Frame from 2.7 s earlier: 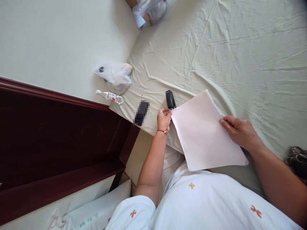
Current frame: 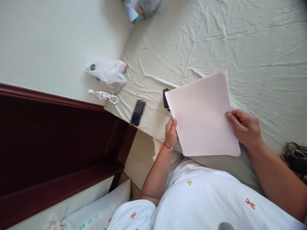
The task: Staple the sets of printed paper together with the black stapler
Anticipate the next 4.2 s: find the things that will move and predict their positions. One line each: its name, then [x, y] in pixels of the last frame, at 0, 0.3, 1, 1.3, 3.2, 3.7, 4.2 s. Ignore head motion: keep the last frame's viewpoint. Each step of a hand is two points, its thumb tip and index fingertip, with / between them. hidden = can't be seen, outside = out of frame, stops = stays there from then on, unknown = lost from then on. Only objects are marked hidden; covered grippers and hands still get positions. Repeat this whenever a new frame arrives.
set of white printed papers: [202, 118] [199, 116] [206, 115] [205, 118] [188, 119] [191, 118] [202, 113]
left hand: [174, 118]/[180, 116] [175, 119]/[179, 122] [187, 120]/[182, 127] [188, 119]/[184, 126] unknown
right hand: [225, 114]/[224, 118] [220, 118]/[224, 120] [231, 113]/[232, 113] [227, 115]/[233, 121] [218, 92]/[217, 98] [216, 96]/[214, 98] [218, 93]/[217, 99]

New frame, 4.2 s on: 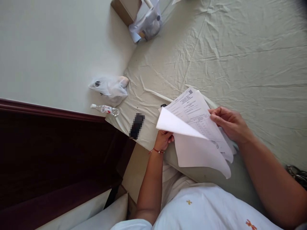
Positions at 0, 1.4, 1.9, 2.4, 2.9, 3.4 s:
set of white printed papers: [198, 131] [184, 133] [191, 132] [196, 130] [199, 130] [199, 133]
right hand: [212, 114]/[211, 119] [195, 165]/[183, 157] [228, 119]/[224, 118] [222, 125]/[221, 125] [223, 131]/[223, 133] [221, 128]/[218, 128]

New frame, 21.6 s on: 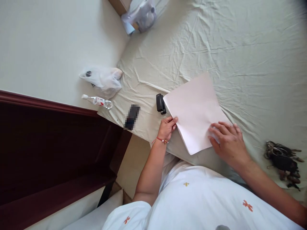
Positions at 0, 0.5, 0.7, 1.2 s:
set of white printed papers: [198, 114] [208, 131] [211, 133] [206, 134]
left hand: [181, 118]/[176, 123] [180, 130]/[181, 129] [184, 130]/[185, 128] [174, 116]/[175, 113]
right hand: [212, 135]/[208, 129] [221, 114]/[221, 108] [216, 113]/[216, 116] [204, 114]/[207, 119]

